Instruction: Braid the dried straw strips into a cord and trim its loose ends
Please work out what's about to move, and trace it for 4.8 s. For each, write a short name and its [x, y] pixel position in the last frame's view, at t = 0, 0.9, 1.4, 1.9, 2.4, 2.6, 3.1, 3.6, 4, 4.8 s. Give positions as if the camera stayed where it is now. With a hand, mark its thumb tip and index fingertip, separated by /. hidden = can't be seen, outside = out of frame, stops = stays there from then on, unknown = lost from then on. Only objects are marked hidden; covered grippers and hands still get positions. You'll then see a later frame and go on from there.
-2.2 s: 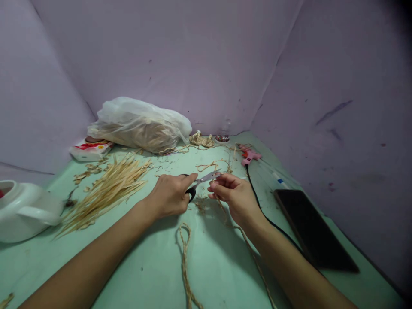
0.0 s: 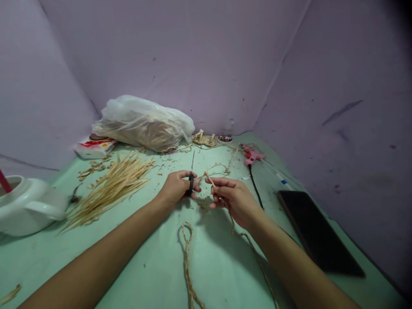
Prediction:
black-handled scissors: [192, 176] [168, 172] [163, 174] [163, 174] [163, 174] [167, 173] [170, 171] [169, 173] [160, 173] [174, 160]
long braided straw cord: [212, 183] [208, 183] [197, 189] [194, 183] [205, 180] [208, 183] [213, 191] [213, 190] [218, 184] [199, 196]
left hand: [201, 180]/[197, 177] [165, 178]/[165, 176] [196, 176]/[194, 186] [144, 141]/[140, 154] [167, 158]/[161, 155] [168, 177]/[163, 179] [166, 177]/[165, 179] [161, 181]/[163, 179] [148, 179]/[153, 175] [186, 169]/[180, 159]
right hand: [212, 190]/[206, 181] [212, 192]/[205, 185] [202, 193]/[199, 197] [209, 194]/[217, 208] [205, 185]/[199, 186] [206, 186]/[201, 183] [211, 186]/[200, 179] [214, 195]/[202, 177] [217, 186]/[212, 167] [197, 199]/[192, 193]

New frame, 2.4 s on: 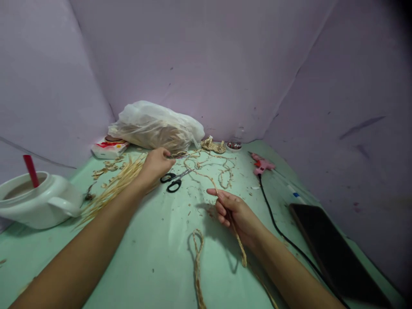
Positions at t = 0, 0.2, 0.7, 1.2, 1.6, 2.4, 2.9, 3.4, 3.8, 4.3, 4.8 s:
black-handled scissors: [176, 179] [178, 177] [181, 176] [179, 178] [173, 178] [188, 166] [194, 174] [207, 176] [215, 190] stops
long braided straw cord: [215, 187] [219, 191] [223, 199] [224, 199] [230, 193] [210, 204] [214, 197] [233, 186] stops
left hand: [178, 163]/[172, 159] [178, 181]/[172, 183] [176, 182]/[174, 184] [170, 185]/[172, 183] [160, 183]/[165, 178] [198, 175]/[191, 165] [201, 179]/[195, 174] [198, 188]/[204, 163] [205, 203]/[211, 179] [201, 203]/[215, 194] [202, 201]/[212, 183]
right hand: [216, 192]/[210, 193] [217, 194]/[212, 190] [222, 194]/[211, 186] [226, 203]/[213, 184] [229, 195]/[223, 175] [209, 207]/[203, 200] [215, 201]/[210, 198] [232, 186]/[232, 182] [229, 189]/[229, 188] [230, 189]/[229, 186] [235, 193]/[235, 189]

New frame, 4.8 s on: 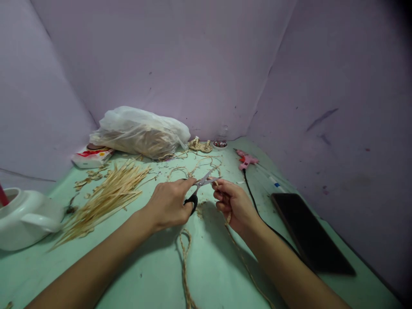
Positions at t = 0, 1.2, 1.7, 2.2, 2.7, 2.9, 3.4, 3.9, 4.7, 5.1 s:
black-handled scissors: [196, 188] [191, 181] [170, 176] [179, 170] [191, 180] [195, 189] [195, 189] [194, 189] [192, 188] [191, 188]
long braided straw cord: [216, 185] [214, 183] [197, 197] [193, 205] [209, 188] [213, 190] [213, 189] [213, 187] [212, 184] [211, 183]
left hand: [188, 201]/[197, 182] [188, 192]/[194, 184] [182, 178]/[176, 170] [190, 182]/[182, 168] [195, 193]/[193, 180] [190, 198]/[195, 181] [186, 200]/[194, 182] [184, 201]/[197, 195] [182, 199]/[193, 182] [180, 199]/[195, 194]
right hand: [216, 189]/[217, 185] [214, 187]/[208, 177] [201, 202]/[195, 197] [201, 211]/[193, 206] [205, 188]/[207, 187] [208, 185]/[210, 183] [208, 187]/[211, 184] [208, 186]/[212, 183] [208, 188]/[208, 183] [209, 188]/[209, 181]

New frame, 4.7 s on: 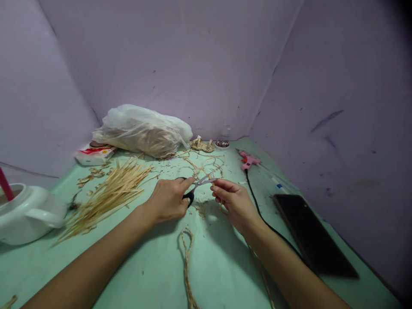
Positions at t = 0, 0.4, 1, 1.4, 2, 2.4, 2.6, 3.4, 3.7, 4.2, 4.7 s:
black-handled scissors: [194, 187] [193, 187] [190, 178] [195, 187] [197, 189] [191, 176] [177, 168] [169, 163] [178, 170] [188, 174] [196, 187]
long braided straw cord: [214, 184] [214, 183] [216, 185] [215, 181] [215, 182] [215, 182] [210, 183] [193, 203] [195, 214] [200, 205] [217, 190]
left hand: [184, 198]/[195, 181] [182, 198]/[197, 193] [184, 189]/[193, 183] [187, 198]/[198, 180] [187, 200]/[199, 187] [191, 190]/[197, 179] [189, 175]/[183, 166] [182, 173]/[174, 162] [190, 180]/[183, 168] [198, 187]/[192, 176] [190, 198]/[198, 174]
right hand: [210, 187]/[211, 182] [211, 187]/[211, 181] [217, 188]/[213, 184] [215, 180]/[213, 182] [213, 182]/[213, 183] [214, 181]/[214, 183] [211, 184]/[209, 185] [195, 214]/[196, 213] [200, 234]/[201, 229] [195, 201]/[197, 201] [212, 184]/[213, 184]

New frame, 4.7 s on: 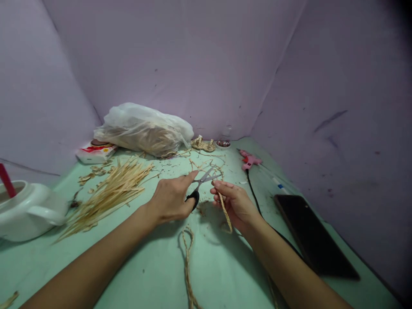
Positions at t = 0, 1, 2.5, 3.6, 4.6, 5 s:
black-handled scissors: [197, 186] [197, 189] [179, 167] [195, 188] [195, 186] [198, 188]
long braided straw cord: [218, 190] [217, 192] [196, 198] [214, 183] [219, 179] [218, 181]
left hand: [191, 197]/[198, 173] [186, 199]/[200, 193] [188, 177]/[183, 166] [187, 196]/[197, 177] [188, 195]/[198, 181] [187, 198]/[197, 181]
right hand: [212, 183]/[214, 183] [212, 184]/[214, 184] [196, 204]/[196, 201] [210, 184]/[210, 184] [217, 180]/[216, 180] [216, 181]/[216, 184]

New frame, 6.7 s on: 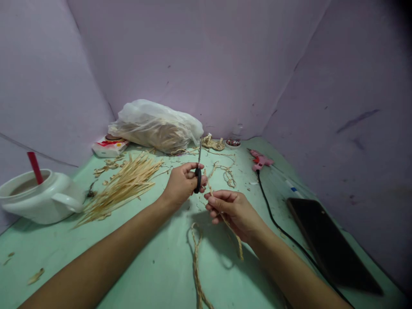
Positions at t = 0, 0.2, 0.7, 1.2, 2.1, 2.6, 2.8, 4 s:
black-handled scissors: [198, 169] [203, 175] [208, 186] [207, 185] [203, 177] [206, 186] [206, 186] [204, 182]
long braided straw cord: [212, 196] [225, 185] [227, 184] [227, 181] [224, 182] [224, 182] [226, 181] [228, 179]
left hand: [209, 178]/[204, 169] [204, 188]/[206, 175] [198, 196]/[209, 178] [196, 194]/[209, 188] [200, 188]/[206, 173] [197, 196]/[207, 177] [194, 195]/[208, 181] [192, 191]/[206, 179]
right hand: [207, 199]/[207, 198] [218, 187]/[219, 184] [220, 187]/[218, 187] [221, 185]/[220, 180] [224, 184]/[223, 181] [223, 186]/[221, 183] [223, 185]/[221, 185] [224, 183]/[225, 181]

